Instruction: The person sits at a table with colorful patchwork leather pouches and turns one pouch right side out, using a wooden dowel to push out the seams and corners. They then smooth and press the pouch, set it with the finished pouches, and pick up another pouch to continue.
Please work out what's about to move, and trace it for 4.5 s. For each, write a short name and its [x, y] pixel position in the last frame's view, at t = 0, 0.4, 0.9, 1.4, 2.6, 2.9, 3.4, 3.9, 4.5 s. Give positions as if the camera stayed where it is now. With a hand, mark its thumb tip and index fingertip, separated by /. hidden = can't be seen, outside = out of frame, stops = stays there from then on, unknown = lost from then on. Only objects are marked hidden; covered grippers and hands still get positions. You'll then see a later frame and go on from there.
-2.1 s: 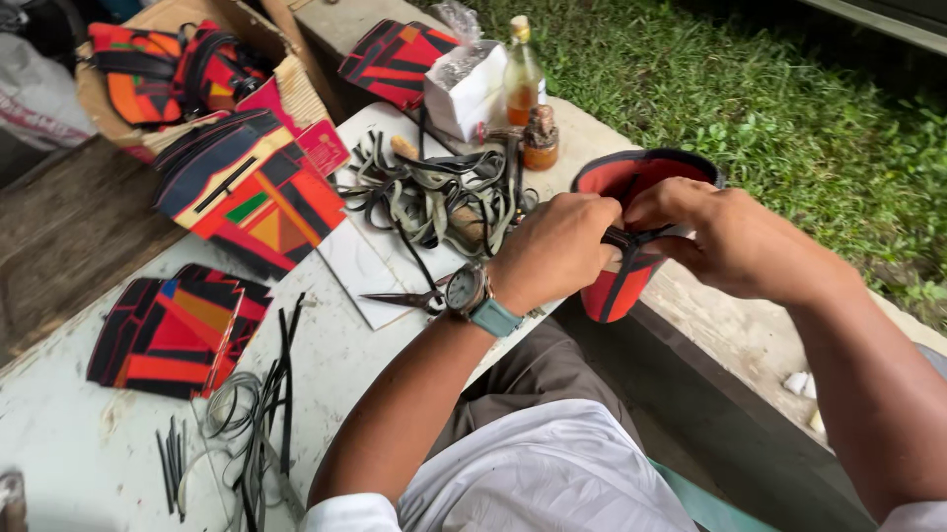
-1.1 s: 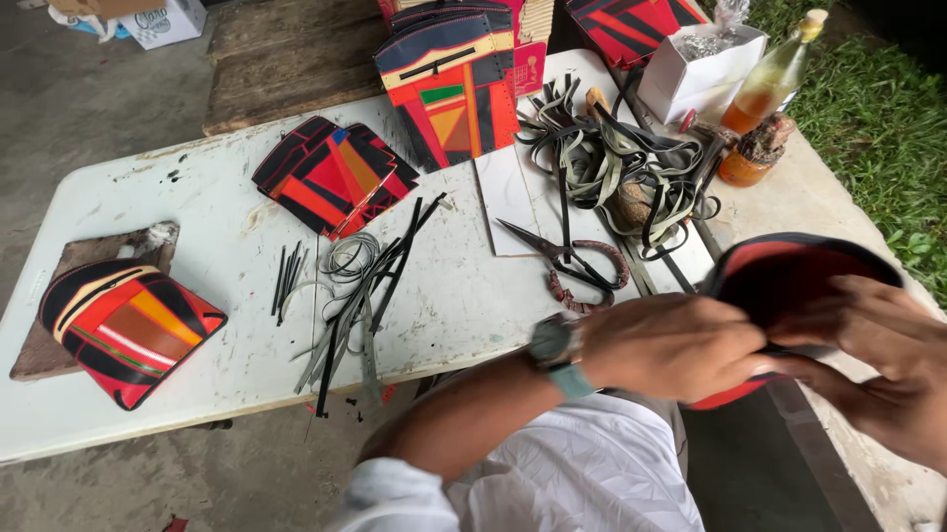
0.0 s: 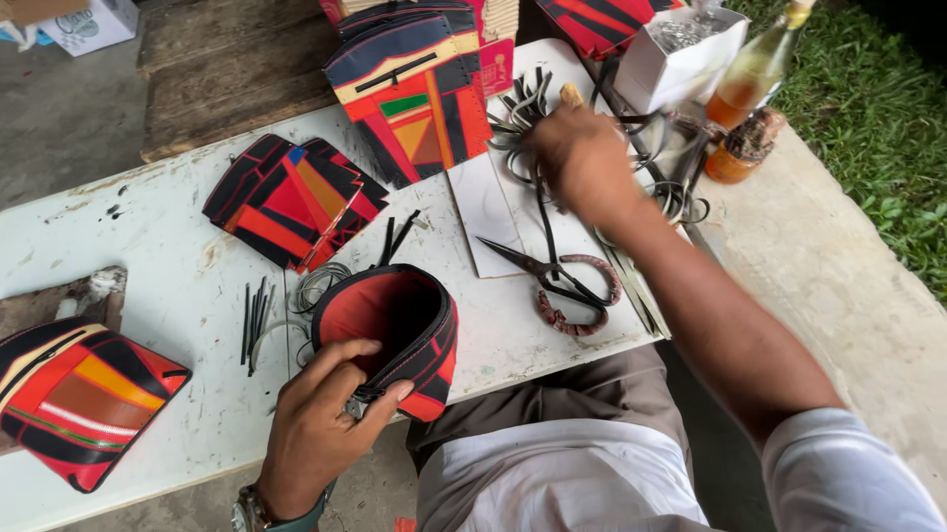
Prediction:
patchwork leather pouch with yellow and green stripes: [388, 337] [396, 340] [382, 339] [379, 332] [401, 294] [512, 285] [677, 336] [691, 344] [883, 345]
wooden dowel: [592, 148] [592, 148] [592, 148] [592, 148] outside outside [804, 274] [808, 275] outside
tangle of black and grey strips: [592, 163] [579, 196] [569, 206] [558, 198] [569, 192] stops
left hand: [403, 388]/[366, 387] [406, 386]/[373, 376] [415, 379]/[327, 335] [401, 358]/[320, 349] [432, 334]/[337, 324] [521, 332]/[427, 287] [626, 370]/[641, 375] [622, 375]/[635, 376] [800, 373]/[824, 268]
right hand: [545, 156]/[535, 149] [510, 323]/[494, 316] [616, 137]/[618, 124] [545, 116]/[552, 114] outside outside [780, 238]/[793, 211] [817, 344]/[773, 312] [938, 292]/outside

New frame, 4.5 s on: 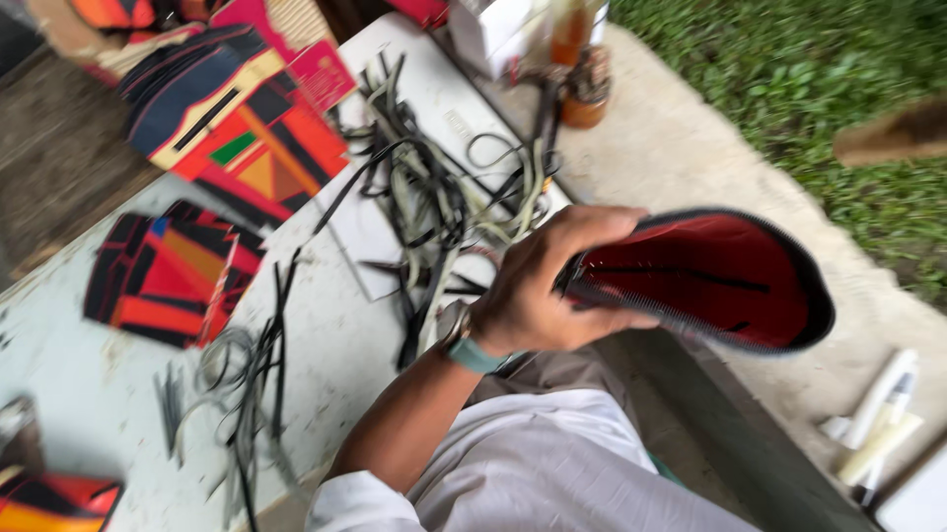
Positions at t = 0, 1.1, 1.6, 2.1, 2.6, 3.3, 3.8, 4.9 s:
patchwork leather pouch with yellow and green stripes: [698, 281] [784, 255] [777, 255] [775, 251] [782, 230] [771, 234] [786, 222] [792, 234]
wooden dowel: [895, 133] [938, 204] [940, 284] [941, 294] outside [911, 275] outside outside
left hand: [644, 323]/[622, 220] [723, 308]/[737, 187] [720, 309]/[737, 197] [733, 306]/[744, 175] [734, 285]/[756, 173] [732, 293]/[754, 178] [730, 277]/[751, 166] [701, 253]/[760, 183]
right hand: [758, 200]/[762, 136] [898, 210]/outside [869, 276]/[940, 222] [871, 313]/outside [936, 312]/outside [882, 232]/outside [912, 280]/outside [888, 252]/outside

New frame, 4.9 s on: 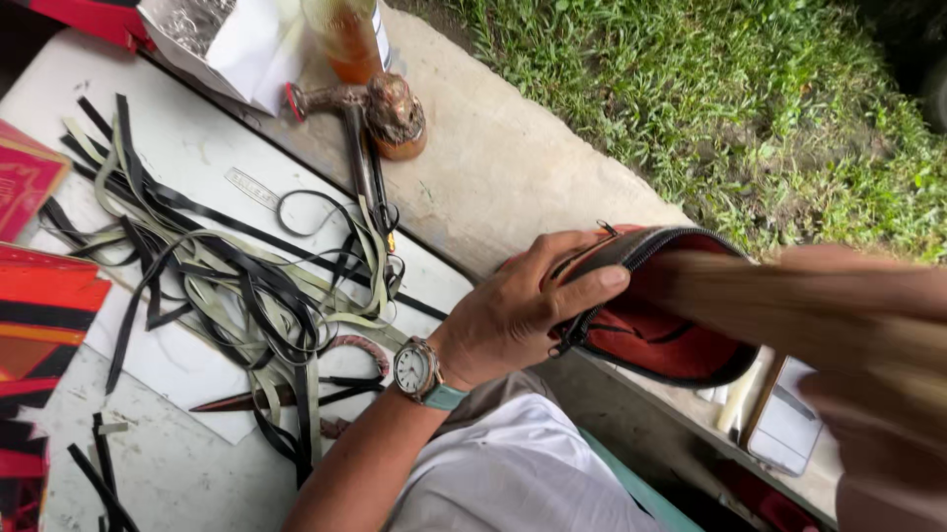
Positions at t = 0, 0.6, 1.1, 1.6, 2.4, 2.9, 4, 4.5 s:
patchwork leather pouch with yellow and green stripes: [656, 303] [647, 291] [640, 284] [651, 296] [648, 298] [656, 276] [628, 259] [411, 298]
wooden dowel: [799, 310] [726, 287] [746, 304] [762, 298] [794, 295] [750, 287] outside hidden
left hand: [573, 309]/[618, 276] [599, 349]/[591, 248] [586, 336]/[587, 248] [580, 338]/[598, 255] [591, 330]/[611, 260] [590, 327]/[601, 240] [590, 312]/[563, 236] [418, 353]/[253, 316]
right hand: [751, 350]/[803, 308] [710, 328]/[740, 261] [699, 345]/[753, 285] [710, 327]/[778, 268] [770, 320]/[825, 246] [742, 318]/[771, 257] [624, 240]/[637, 172] [399, 170]/[361, 122]

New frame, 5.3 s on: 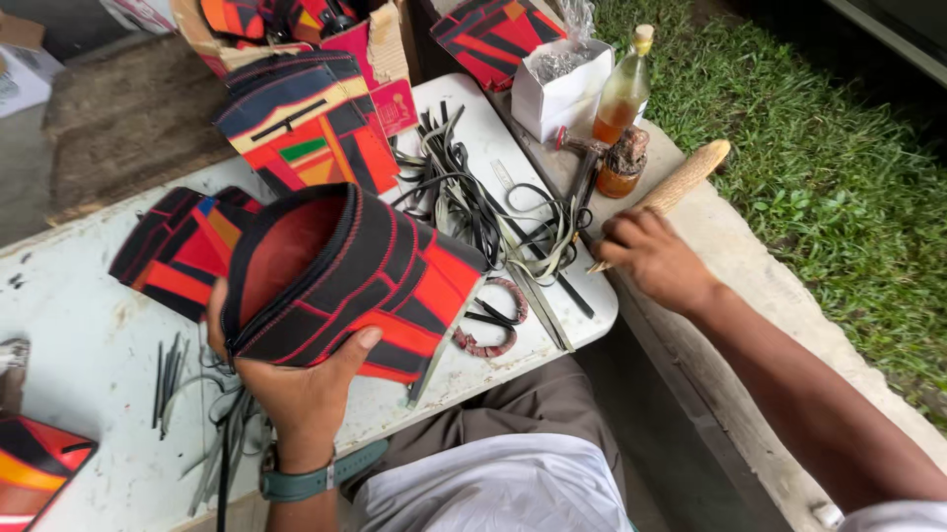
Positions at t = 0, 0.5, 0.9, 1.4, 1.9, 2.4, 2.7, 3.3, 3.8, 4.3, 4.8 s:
patchwork leather pouch with yellow and green stripes: [352, 281] [380, 283] [364, 275] [374, 292] [407, 324] [366, 307] [392, 310] [431, 409] [433, 415] [417, 354] [426, 424]
wooden dowel: [663, 199] [650, 195] [630, 225] [647, 211] stops
left hand: [371, 326]/[232, 278] [305, 297]/[328, 269] [291, 297]/[330, 264] [302, 310]/[338, 274] [369, 312]/[398, 285] [322, 332]/[343, 286] [298, 355]/[261, 299] [447, 393]/[462, 339] [446, 386]/[464, 342] [402, 350]/[421, 318] [459, 367]/[485, 346]
right hand: [626, 261]/[601, 248] [610, 283]/[577, 229] [606, 256]/[624, 204] [636, 213]/[660, 167] [358, 391]/[323, 265] [446, 411]/[486, 270] [466, 375]/[470, 284] [536, 237]/[457, 246] [538, 257]/[490, 235] [514, 340]/[464, 282] [508, 279]/[475, 250]

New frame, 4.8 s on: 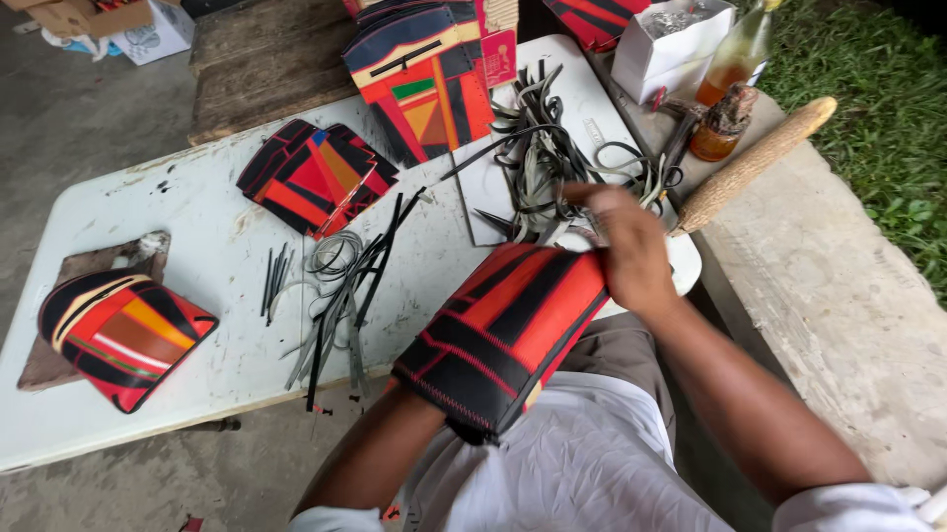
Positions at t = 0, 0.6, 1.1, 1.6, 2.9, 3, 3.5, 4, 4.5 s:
patchwork leather pouch with yellow and green stripes: [503, 337] [546, 250] [512, 208] [524, 193] [495, 199] [485, 211] [500, 248] [627, 199] [584, 172]
patchwork leather pouch with white stripe: [126, 338] [126, 338] [126, 338] [126, 338] [96, 333] [95, 331] [83, 260] [395, 97] [460, 136]
left hand: [537, 297]/[562, 284] [467, 233]/[492, 231] [466, 122]/[443, 107] [500, 211]/[479, 166] [97, 332]/[7, 413] [97, 330]/[62, 405] [134, 298]/[76, 297] [408, 171]/[371, 133] [474, 212]/[453, 161]
right hand: [610, 201]/[574, 184] [599, 278]/[599, 223] [556, 247]/[561, 199] [548, 208]/[547, 171] [526, 239]/[515, 209] [516, 251]/[507, 219] [538, 287]/[526, 240] [667, 247]/[636, 212] [616, 216]/[592, 181]

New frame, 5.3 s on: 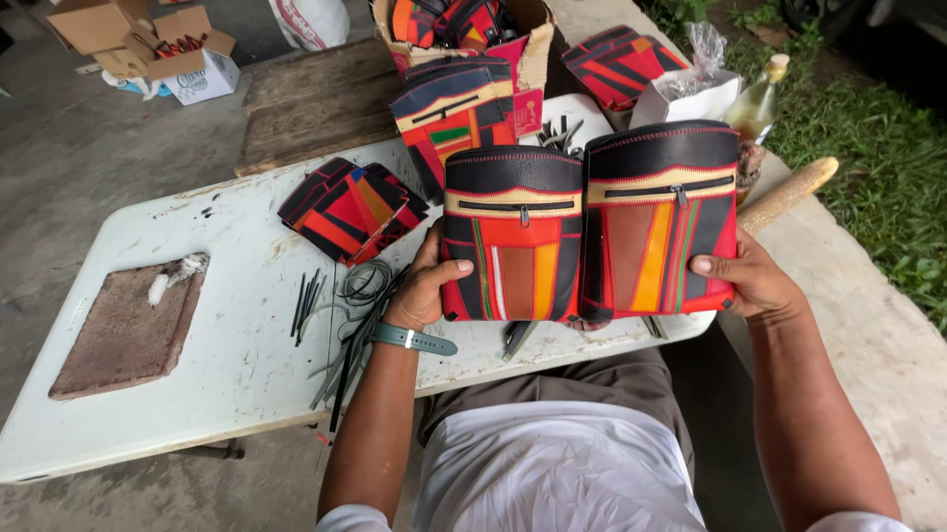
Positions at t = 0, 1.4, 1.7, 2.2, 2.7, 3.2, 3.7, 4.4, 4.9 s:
patchwork leather pouch with yellow and green stripes: [660, 222] [596, 196] [525, 192] [251, 228] [245, 294] stops
patchwork leather pouch with white stripe: [512, 233] [237, 258] [266, 231] stops
flat patchwork pouch with green patch: [451, 126] [451, 126] [451, 126] [451, 126] [451, 126] [451, 126] [455, 127] [467, 146] [472, 131]
flat patchwork pouch with black zip top: hidden hidden hidden hidden hidden hidden [447, 63] [448, 89] outside
left hand: [466, 267]/[467, 213] [207, 262]/[186, 262] [351, 234]/[338, 222] [251, 283]/[225, 258] [239, 316]/[212, 303] [220, 297]/[180, 295] [419, 142]/[396, 100] [456, 127]/[451, 105] [460, 87]/[439, 53]
right hand: [700, 262]/[689, 212] [629, 219]/[612, 194] [560, 225]/[545, 192] [470, 263]/[456, 210] [502, 311]/[491, 288] [523, 301]/[512, 280] [551, 173]/[552, 149] [491, 95]/[490, 78] [630, 22]/[640, 16]

